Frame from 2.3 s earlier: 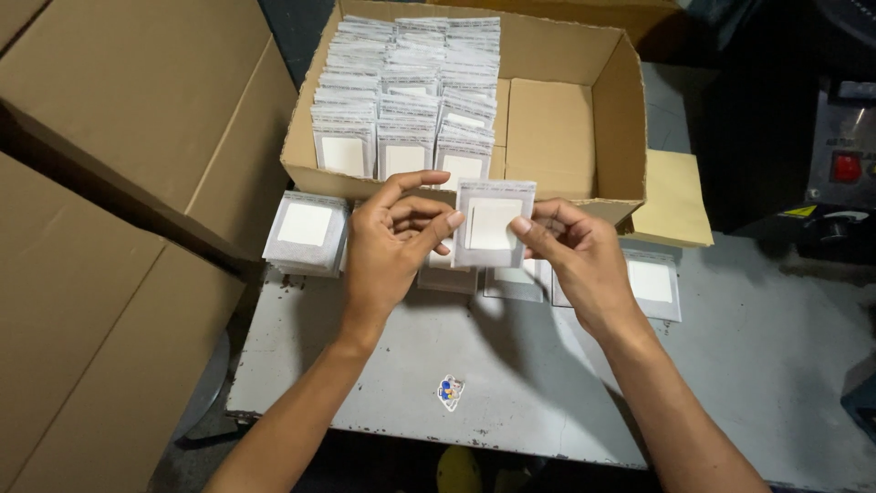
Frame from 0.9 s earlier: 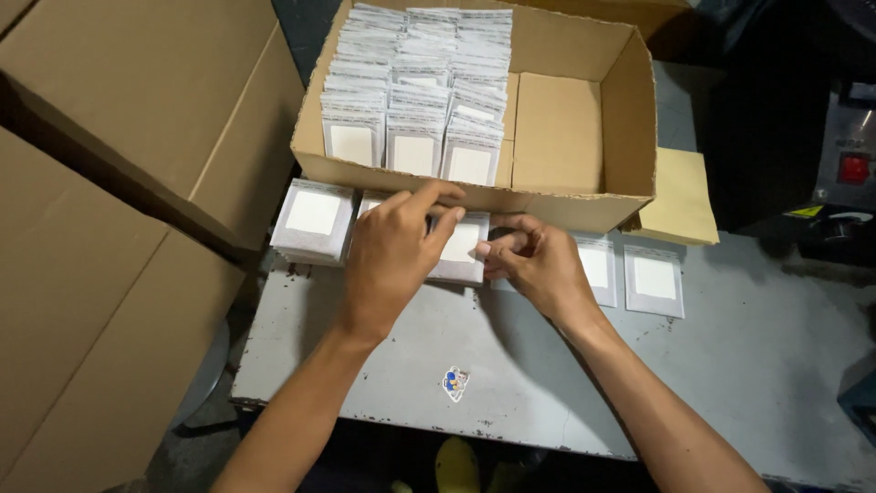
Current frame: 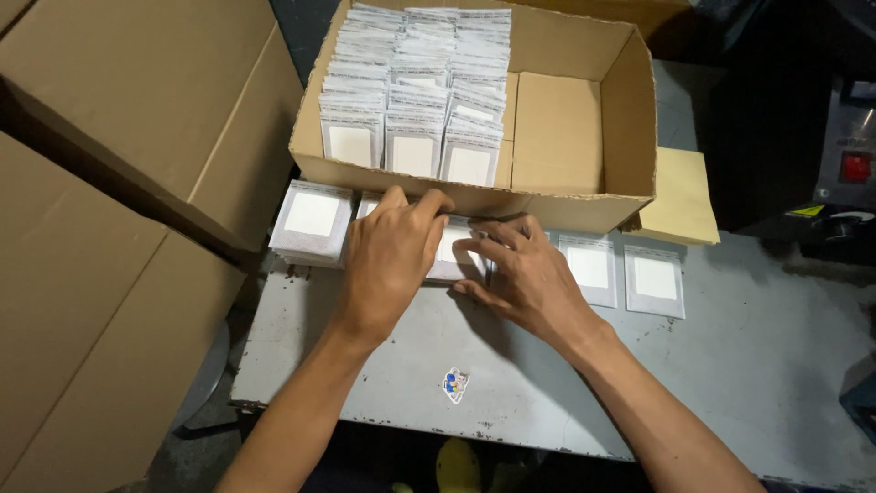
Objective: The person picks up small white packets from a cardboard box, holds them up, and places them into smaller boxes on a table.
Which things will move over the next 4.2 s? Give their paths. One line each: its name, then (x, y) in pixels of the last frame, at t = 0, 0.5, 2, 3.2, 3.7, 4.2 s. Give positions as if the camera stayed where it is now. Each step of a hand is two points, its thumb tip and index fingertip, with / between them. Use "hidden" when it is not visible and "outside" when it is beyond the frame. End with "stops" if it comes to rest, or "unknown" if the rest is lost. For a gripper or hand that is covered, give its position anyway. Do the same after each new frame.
white square packet: (468, 163) (468, 163) (468, 163) (462, 160) (482, 156) (500, 168)
left hand: (438, 220)/(445, 214) (438, 221)/(448, 212) (380, 166)/(393, 143) (377, 168)/(390, 168) (373, 168)/(383, 167) (449, 198)/(421, 164)
right hand: (465, 283)/(460, 249) (464, 283)/(461, 247) (526, 222)/(523, 182) (458, 174)/(497, 176) (492, 166)/(507, 155) (512, 183)/(528, 148)

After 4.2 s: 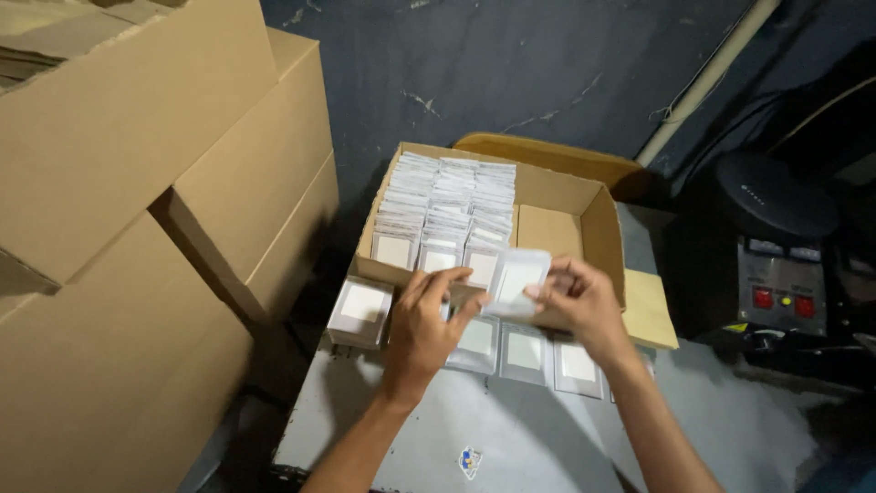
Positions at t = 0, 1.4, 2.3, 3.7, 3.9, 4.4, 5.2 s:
white square packet: (517, 282) (548, 351) (544, 357) (542, 357) (542, 356) (538, 342) (544, 319)
left hand: (489, 302)/(469, 277) (548, 350)/(535, 345) (541, 359)/(525, 360) (542, 347)/(527, 344) (535, 340)/(529, 340) (528, 322)/(516, 336) (532, 316)/(522, 320)
right hand: (526, 293)/(536, 270) (553, 336)/(549, 336) (553, 340)/(553, 334) (544, 339)/(545, 344) (545, 336)/(541, 335) (554, 321)/(555, 333) (562, 321)/(559, 320)

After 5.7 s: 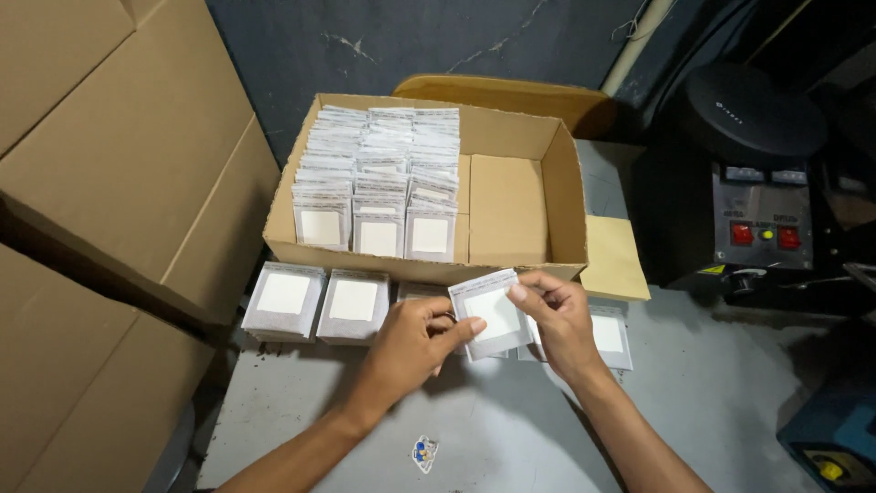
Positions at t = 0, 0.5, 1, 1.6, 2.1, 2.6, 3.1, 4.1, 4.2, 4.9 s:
white square packet: (490, 314) (473, 302) (479, 315) (472, 313) (471, 312) (458, 296) (476, 294) (481, 309) (477, 312) (482, 290)
left hand: (483, 323)/(462, 341) (454, 294)/(457, 300) (471, 308)/(465, 307) (471, 309)/(466, 296) (471, 316)/(461, 289) (461, 298)/(441, 279) (470, 307)/(459, 304) (406, 262)/(462, 278) (458, 293)/(458, 266) (472, 321)/(456, 262)
right hand: (505, 288)/(501, 291) (494, 300)/(494, 294) (494, 304)/(492, 302) (501, 292)/(499, 285) (490, 304)/(501, 272) (486, 308)/(492, 269) (491, 294)/(489, 280) (493, 310)/(502, 297) (493, 310)/(498, 302) (502, 300)/(514, 250)

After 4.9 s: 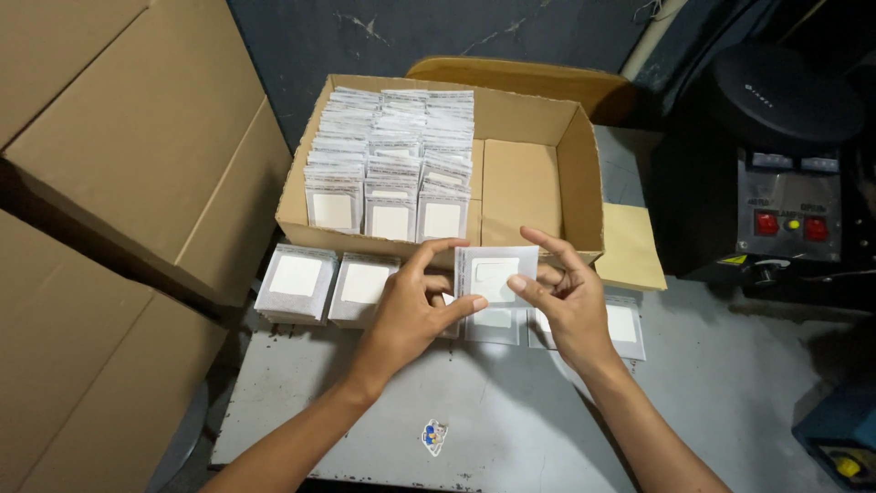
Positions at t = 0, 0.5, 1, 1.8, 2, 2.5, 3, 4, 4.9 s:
white square packet: (495, 277) (484, 288) (481, 289) (487, 270) (485, 261) (488, 269) (492, 272) (484, 313) (480, 312)
left hand: (485, 307)/(470, 247) (472, 282)/(449, 242) (465, 277)/(455, 244) (481, 306)/(455, 240) (471, 290)/(453, 238) (476, 302)/(463, 250) (476, 287)/(471, 277) (460, 274)/(464, 290) (475, 294)/(469, 293)
right hand: (515, 287)/(528, 237) (499, 296)/(502, 253) (490, 307)/(488, 268) (499, 297)/(506, 248) (502, 283)/(504, 245) (492, 302)/(501, 248) (501, 283)/(495, 278) (493, 294)/(496, 302) (512, 274)/(498, 289)

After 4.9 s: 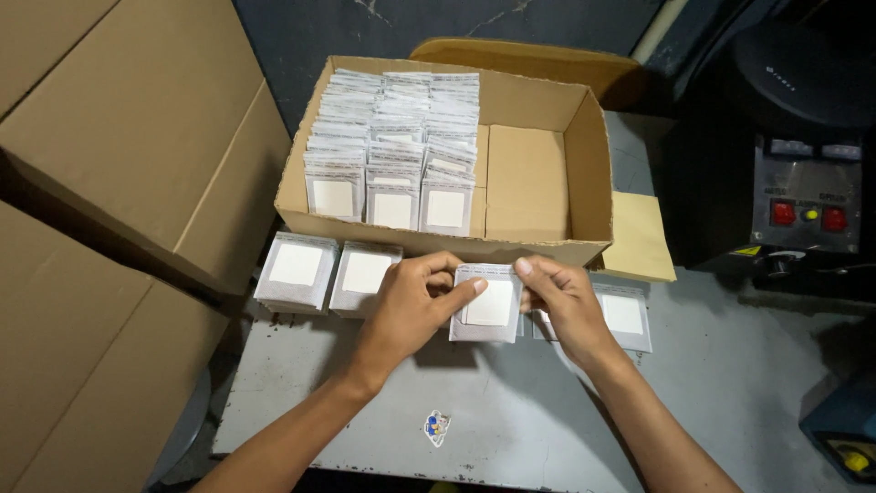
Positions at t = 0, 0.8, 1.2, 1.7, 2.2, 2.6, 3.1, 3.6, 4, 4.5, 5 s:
white square packet: (486, 303) (476, 249) (473, 234) (482, 242) (492, 290) (500, 277) (499, 277) (497, 252) (504, 260) (496, 273) (493, 254)
left hand: (481, 284)/(474, 283) (475, 272)/(459, 258) (475, 276)/(453, 243) (484, 285)/(464, 245) (464, 256)/(468, 273) (478, 273)/(469, 267) (495, 313)/(479, 284) (480, 286)/(468, 254) (487, 280)/(480, 276) (483, 279)/(472, 284) (480, 284)/(468, 261)
right hand: (519, 263)/(504, 279) (500, 277)/(496, 282) (516, 260)/(509, 269) (532, 259)/(520, 254) (491, 301)/(500, 285) (504, 291)/(509, 278) (495, 285)/(497, 270) (498, 288)/(504, 272) (510, 270)/(511, 261) (488, 287)/(492, 268) (497, 289)/(503, 254)

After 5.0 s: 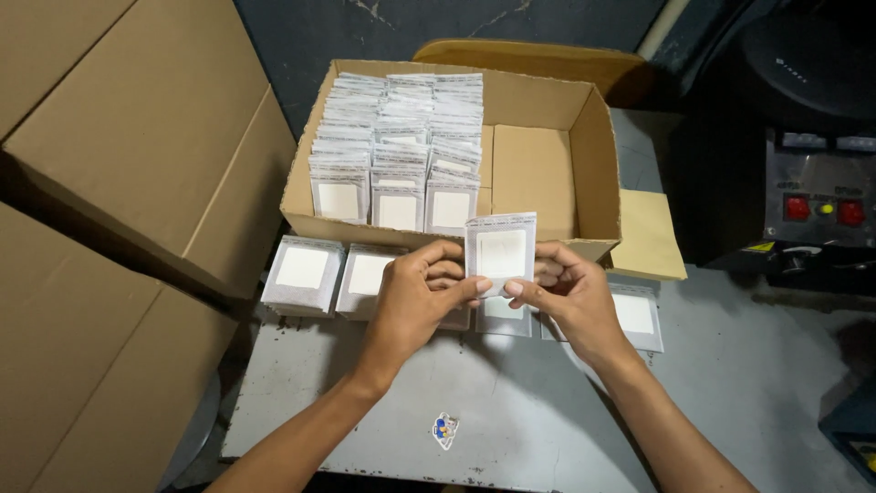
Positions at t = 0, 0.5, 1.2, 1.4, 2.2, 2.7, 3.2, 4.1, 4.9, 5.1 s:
white square packet: (500, 255) (496, 264) (500, 267) (510, 283) (505, 285) (484, 284) (488, 260) (499, 260) (504, 261) (498, 270)
left hand: (487, 284)/(474, 262) (488, 272)/(475, 245) (504, 308)/(485, 262) (502, 292)/(484, 291) (496, 293)/(487, 282) (479, 261)/(460, 228) (478, 266)/(452, 213) (497, 299)/(466, 208) (494, 295)/(463, 212) (479, 271)/(452, 212)
right hand: (505, 289)/(510, 255) (505, 288)/(509, 256) (527, 271)/(539, 233) (536, 265)/(550, 230) (533, 261)/(546, 224) (513, 290)/(515, 242) (515, 279)/(525, 231) (519, 277)/(538, 222) (518, 280)/(540, 212) (511, 294)/(533, 217)

